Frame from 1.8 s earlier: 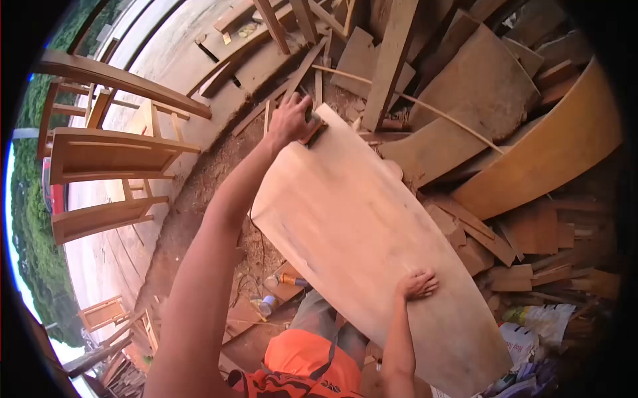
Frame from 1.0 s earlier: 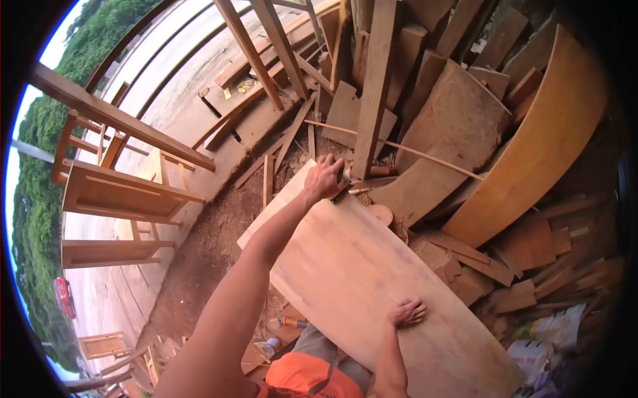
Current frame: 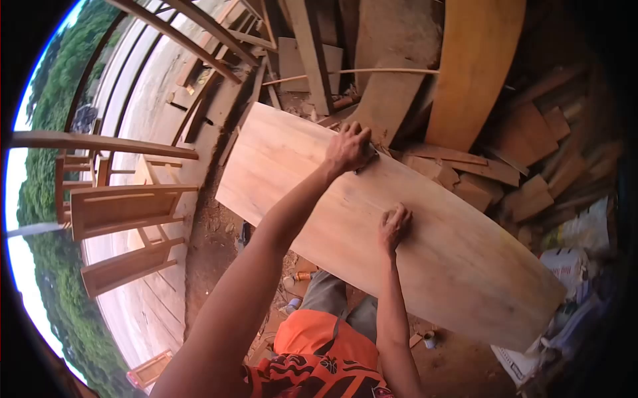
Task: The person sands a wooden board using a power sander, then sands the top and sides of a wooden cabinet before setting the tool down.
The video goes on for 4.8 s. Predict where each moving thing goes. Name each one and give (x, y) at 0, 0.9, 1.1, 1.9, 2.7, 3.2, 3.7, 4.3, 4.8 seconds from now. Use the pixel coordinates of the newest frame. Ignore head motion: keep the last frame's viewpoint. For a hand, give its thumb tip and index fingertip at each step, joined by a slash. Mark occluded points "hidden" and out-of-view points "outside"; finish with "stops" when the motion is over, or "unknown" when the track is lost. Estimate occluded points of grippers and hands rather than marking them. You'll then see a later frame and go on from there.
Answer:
yellow and black power sander: (361, 155) (453, 202) (477, 213) (522, 245) (501, 222) (472, 202) (394, 177) (282, 166) (233, 168)
left hand: (373, 151)/(366, 138) (455, 200)/(461, 186) (480, 210)/(484, 199) (526, 247)/(531, 237) (509, 218)/(511, 208) (479, 200)/(479, 187) (396, 173)/(396, 158) (282, 159)/(276, 149) (231, 162)/(226, 153)
right hand: (391, 212)/(398, 207) (475, 319)/(476, 322) (475, 318)/(476, 322) (476, 318)/(477, 321) (476, 318)/(476, 321) (476, 318)/(477, 321) (477, 319)/(480, 321) (457, 304)/(470, 310) (434, 284)/(453, 296)

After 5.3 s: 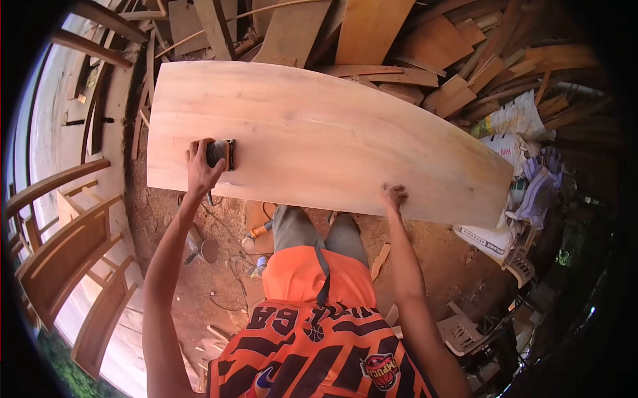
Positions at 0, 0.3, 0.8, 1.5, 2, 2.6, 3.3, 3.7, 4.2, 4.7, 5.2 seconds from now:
yellow and black power sander: (220, 154) (322, 168) (409, 163) (444, 140) (466, 141) (447, 128) (449, 126) (480, 139) (499, 152) (506, 161) (501, 153)
left hand: (220, 161)/(212, 142) (321, 177)/(321, 155) (412, 162)/(413, 151) (445, 138)/(447, 128) (470, 141)/(470, 132) (449, 127)/(450, 118) (449, 122)/(452, 114) (483, 137)/(484, 131) (501, 152)/(502, 146) (509, 161)/(510, 156) (502, 153)/(505, 148)
right hand: (379, 183)/(402, 186) (353, 198)/(364, 183) (441, 231)/(438, 235) (445, 226)/(450, 223) (445, 233)/(446, 226) (442, 232)/(445, 228) (440, 231)/(444, 228) (442, 227)/(444, 223) (449, 218)/(445, 225) stops

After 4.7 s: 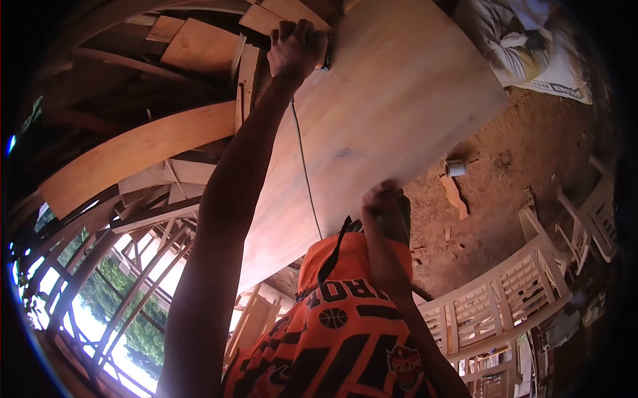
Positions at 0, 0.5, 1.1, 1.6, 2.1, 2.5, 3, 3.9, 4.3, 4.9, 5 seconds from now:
yellow and black power sander: (316, 50) (282, 77) (244, 134) (228, 175) (239, 157) (259, 122) (298, 73) (256, 150) (240, 186) (249, 172) (253, 168)
left hand: (321, 39)/(311, 30) (285, 70)/(276, 62) (245, 132)/(236, 124) (227, 173)/(219, 169) (241, 154)/(232, 148) (262, 114)/(253, 106) (301, 65)/(292, 54) (258, 149)/(251, 138) (243, 187)/(236, 179) (251, 173)/(245, 166) (253, 167)/(248, 161)
right hand: (388, 183)/(402, 185) (384, 180)/(400, 183) (398, 187)/(389, 180) (396, 181)/(387, 181) (394, 176)/(401, 178) (393, 174)/(404, 175) (397, 181)/(390, 174) (397, 172)/(394, 166) (409, 182)/(398, 177) (399, 188)/(387, 184) (399, 189)/(386, 185)

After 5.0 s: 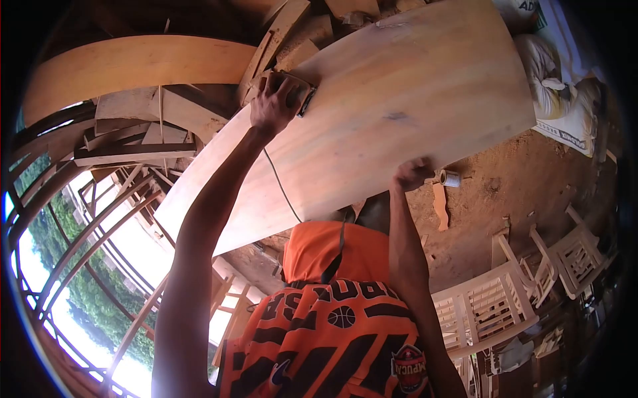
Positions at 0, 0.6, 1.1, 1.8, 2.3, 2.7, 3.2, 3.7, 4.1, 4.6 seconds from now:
yellow and black power sander: (297, 96) (363, 58) (415, 38) (381, 58) (310, 97) (262, 126) (267, 124) (330, 88) (389, 65) (438, 52)
left hand: (297, 96)/(295, 85) (366, 58)/(368, 43) (419, 34)/(425, 22) (379, 58)/(388, 45) (311, 96)/(314, 82) (261, 129)/(260, 118) (266, 127)/(264, 116) (332, 91)/(334, 74) (389, 73)/(396, 57) (442, 52)/(444, 38)
right hand: (435, 170)/(430, 161) (419, 156)/(421, 163) (415, 162)/(425, 167) (420, 165)/(415, 159) (437, 171)/(427, 165) (439, 172)/(427, 165) (435, 168)/(428, 163) (421, 166)/(424, 164) (428, 162)/(427, 158) (416, 159)/(425, 168)

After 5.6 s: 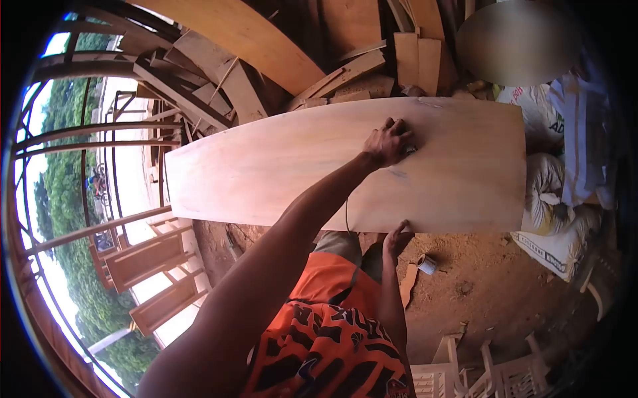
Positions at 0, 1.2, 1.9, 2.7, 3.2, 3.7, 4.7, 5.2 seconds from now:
yellow and black power sander: (403, 145) (319, 144) (407, 138) (360, 133) (290, 144) (311, 137) (470, 110) (417, 88)
left hand: (404, 150)/(412, 138) (335, 149)/(329, 132) (431, 148)/(425, 129) (383, 132)/(371, 116) (304, 144)/(289, 132) (326, 137)/(314, 123) (321, 106)/(312, 104) (320, 106)/(315, 107)
right hand: (398, 222)/(409, 228) (323, 143)/(335, 132) (423, 138)/(425, 128) (370, 129)/(373, 111) (285, 145)/(287, 129) (315, 136)/(319, 122) (469, 104)/(483, 97) (418, 84)/(428, 71)

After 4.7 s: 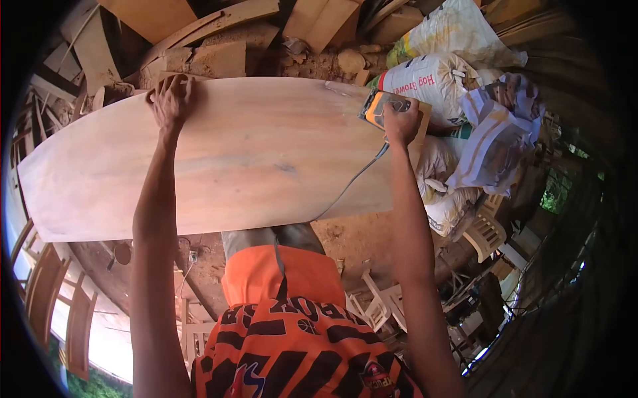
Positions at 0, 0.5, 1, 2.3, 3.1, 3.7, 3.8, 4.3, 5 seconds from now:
yellow and black power sander: (384, 109) (334, 78) (367, 82) (436, 110) (428, 106) (371, 92) (358, 90) (353, 90) (407, 106)
right hand: (386, 105)/(404, 100) (337, 73)/(355, 60) (371, 79)/(389, 69) (441, 103)/(456, 108) (433, 101)/(449, 104) (373, 89)/(391, 81) (359, 87)/(378, 78) (352, 89)/(371, 78) (410, 101)/(428, 99)

